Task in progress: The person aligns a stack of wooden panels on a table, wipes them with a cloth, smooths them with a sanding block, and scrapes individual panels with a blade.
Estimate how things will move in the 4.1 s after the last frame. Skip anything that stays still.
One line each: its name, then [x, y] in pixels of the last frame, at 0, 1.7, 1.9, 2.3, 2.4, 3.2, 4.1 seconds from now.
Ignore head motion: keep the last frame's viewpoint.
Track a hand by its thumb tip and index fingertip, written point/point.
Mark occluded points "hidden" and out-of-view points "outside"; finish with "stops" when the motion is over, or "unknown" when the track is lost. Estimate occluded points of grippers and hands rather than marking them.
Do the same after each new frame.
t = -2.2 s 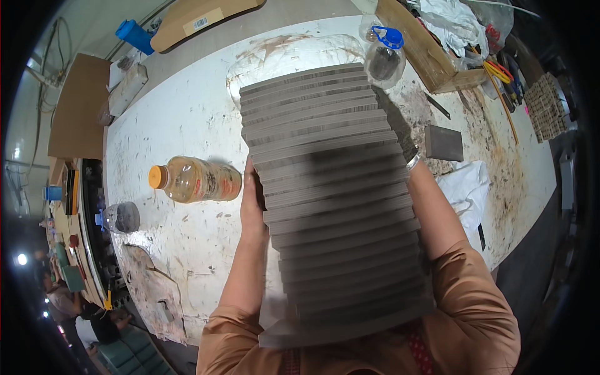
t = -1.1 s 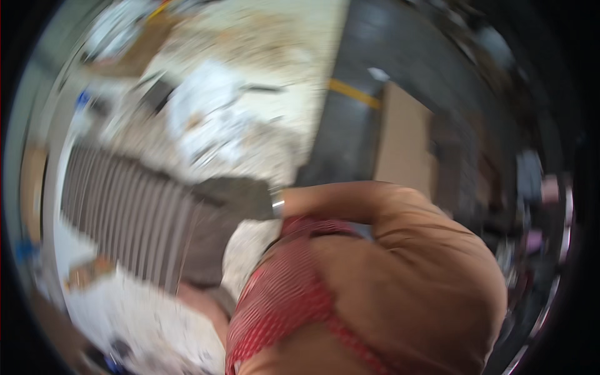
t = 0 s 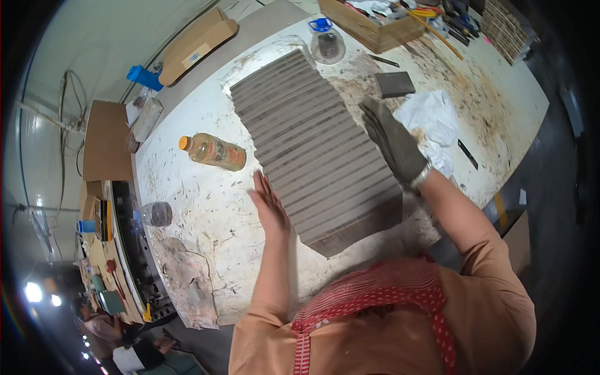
plastic bottle with orange cap: [216, 152] [216, 152] [216, 152] [219, 148] [206, 157] [159, 164] [368, 50]
stained white cloth: [431, 127] [423, 124] [433, 104] [262, 50] [269, 55] [398, 59] [497, 153]
left hand: [248, 186]/[257, 170] [162, 374]/[253, 353] [167, 161]/[152, 143] [203, 138]/[195, 131] [186, 152]/[181, 145] [123, 168]/[119, 156] [361, 18]/[317, 2]
right hand: [380, 107]/[364, 100] [430, 160]/[429, 142] [448, 106]/[445, 87] [286, 46]/[268, 37] [277, 53]/[266, 38] [422, 53]/[407, 45] [501, 169]/[506, 153]

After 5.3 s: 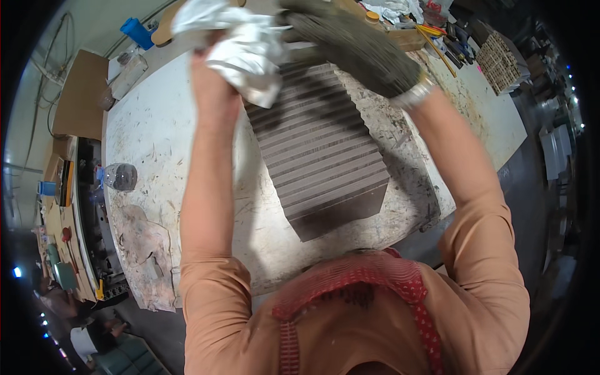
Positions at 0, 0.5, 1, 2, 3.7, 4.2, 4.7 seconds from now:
stack of grey wooden panels: [317, 150] [317, 150] [317, 150] [310, 135] [315, 140] [315, 140] [310, 140]
stained white cloth: [239, 47] [236, 97] [311, 127] [402, 101] stops
grey wooden panel with curved edge: hidden hidden hidden hidden [289, 46] [447, 170] [412, 190]
left hand: [224, 31]/[223, 20] [213, 104]/[218, 91] [293, 171]/[264, 124] [251, 110]/[247, 103] outside [234, 171]/[224, 146] [315, 220]/[274, 200]
right hand: [302, 52]/[285, 20] [313, 134]/[315, 93] [322, 138]/[310, 110] [344, 92]/[336, 77] [315, 28]/[313, 19] [464, 189]/[466, 172] [421, 222]/[419, 220]

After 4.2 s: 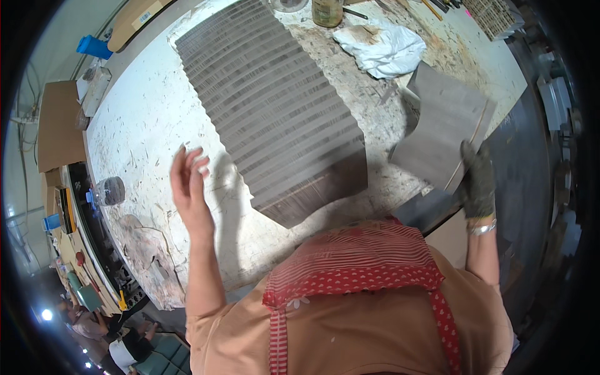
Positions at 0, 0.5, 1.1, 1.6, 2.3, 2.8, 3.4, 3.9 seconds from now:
stack of grey wooden panels: [277, 112] [278, 112] [271, 100] [275, 98] [273, 102] [275, 101] stops
stained white cloth: [382, 49] [382, 49] [382, 49] [382, 49] [382, 49] [373, 46] [303, 16] [263, 17]
grey wooden panel with curved edge: [442, 127] [408, 151] stops
left hand: [196, 169]/[182, 145] [299, 197]/[252, 184] [287, 192]/[253, 173] [177, 99]/[189, 92] [182, 43]/[180, 33] [211, 132]/[196, 117] [302, 189]/[247, 161] [305, 187]/[247, 158]
right hand: [465, 146]/[466, 126] [419, 185]/[418, 182] [349, 125]/[346, 98] [283, 6]/[281, 16] [310, 33]/[309, 14] [386, 43]/[390, 28] [283, 1]/outside [226, 20]/[210, 3]

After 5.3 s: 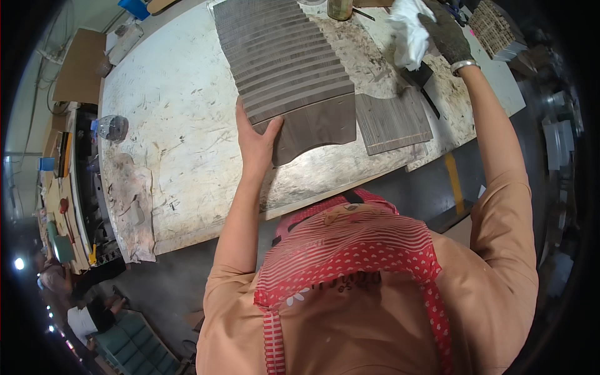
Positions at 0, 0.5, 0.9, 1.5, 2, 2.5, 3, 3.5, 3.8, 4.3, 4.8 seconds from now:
stack of grey wooden panels: [291, 75] [286, 66] [298, 61] [298, 61] [298, 61] [290, 60] [279, 57] [276, 59] [275, 64] [279, 68] [279, 67]
stained white cloth: [409, 33] [392, 53] stops
grey wooden panel with curved edge: [309, 129] [302, 125] [351, 136] [393, 120] [377, 118] stops
right hand: [421, 20]/[428, 5] [343, 123]/[345, 86] [392, 150]/[382, 129] [397, 141]/[379, 139] [366, 129]/[368, 113] [339, 77]/[333, 64] [313, 39]/[308, 36] [305, 13]/[294, 25] [300, 5]/[290, 15] outside/[284, 8] [300, 3]/[296, 9]

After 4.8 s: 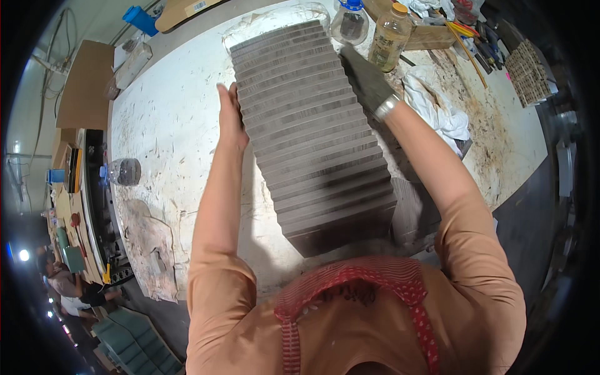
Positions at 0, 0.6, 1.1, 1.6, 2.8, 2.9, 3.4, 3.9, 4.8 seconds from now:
stack of grey wooden panels: [314, 136] [318, 156] [324, 170] [330, 161] stops
grey wooden panel with curved edge: [412, 211] [412, 211] [412, 211] [415, 189] [416, 195] [417, 189] [425, 198] [429, 196] [424, 194]
left hand: [222, 84]/[246, 84] [235, 128]/[253, 122] [295, 222]/[261, 188] unknown
right hand: [343, 51]/[335, 52] [362, 104]/[348, 81] [378, 171]/[394, 132] [457, 201]/[460, 189] [450, 199]/[452, 184] [450, 196]/[451, 182] [463, 104]/[467, 85] [453, 136]/[455, 117] [453, 135]/[443, 110]

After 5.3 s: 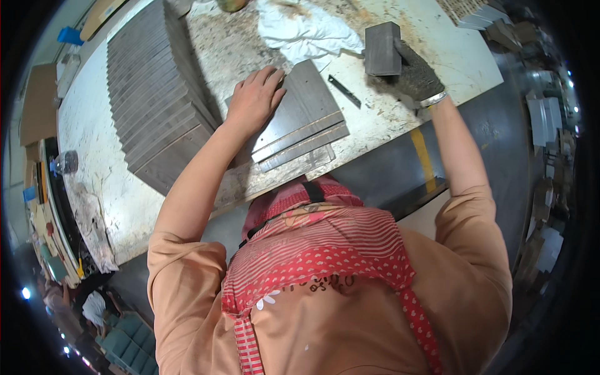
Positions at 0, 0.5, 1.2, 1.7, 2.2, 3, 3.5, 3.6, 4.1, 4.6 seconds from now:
dark grey sanding block: [382, 50] [366, 106] [358, 147] [294, 170] [368, 140] [167, 123] [120, 141] [103, 163] [103, 145] [119, 106]
grey wooden panel with curved edge: [292, 111] [292, 107] [295, 108] [294, 105] [294, 105] [300, 97] stops
left hand: [282, 89]/[280, 71] [285, 85]/[282, 69] [290, 80]/[288, 67] [288, 81]/[286, 68] [290, 81]/[288, 68] [192, 179]/[203, 162] [197, 178]/[206, 160] [199, 180]/[209, 162] [203, 180]/[212, 163] [224, 165]/[227, 149]
right hand: [397, 39]/[373, 43] [348, 126]/[359, 91] [344, 148]/[355, 126] [310, 166]/[323, 144] [355, 147]/[371, 127] [216, 130]/[207, 83] [160, 143]/[146, 108] [140, 161]/[126, 133] [140, 143]/[125, 119] [163, 79]/[140, 61]

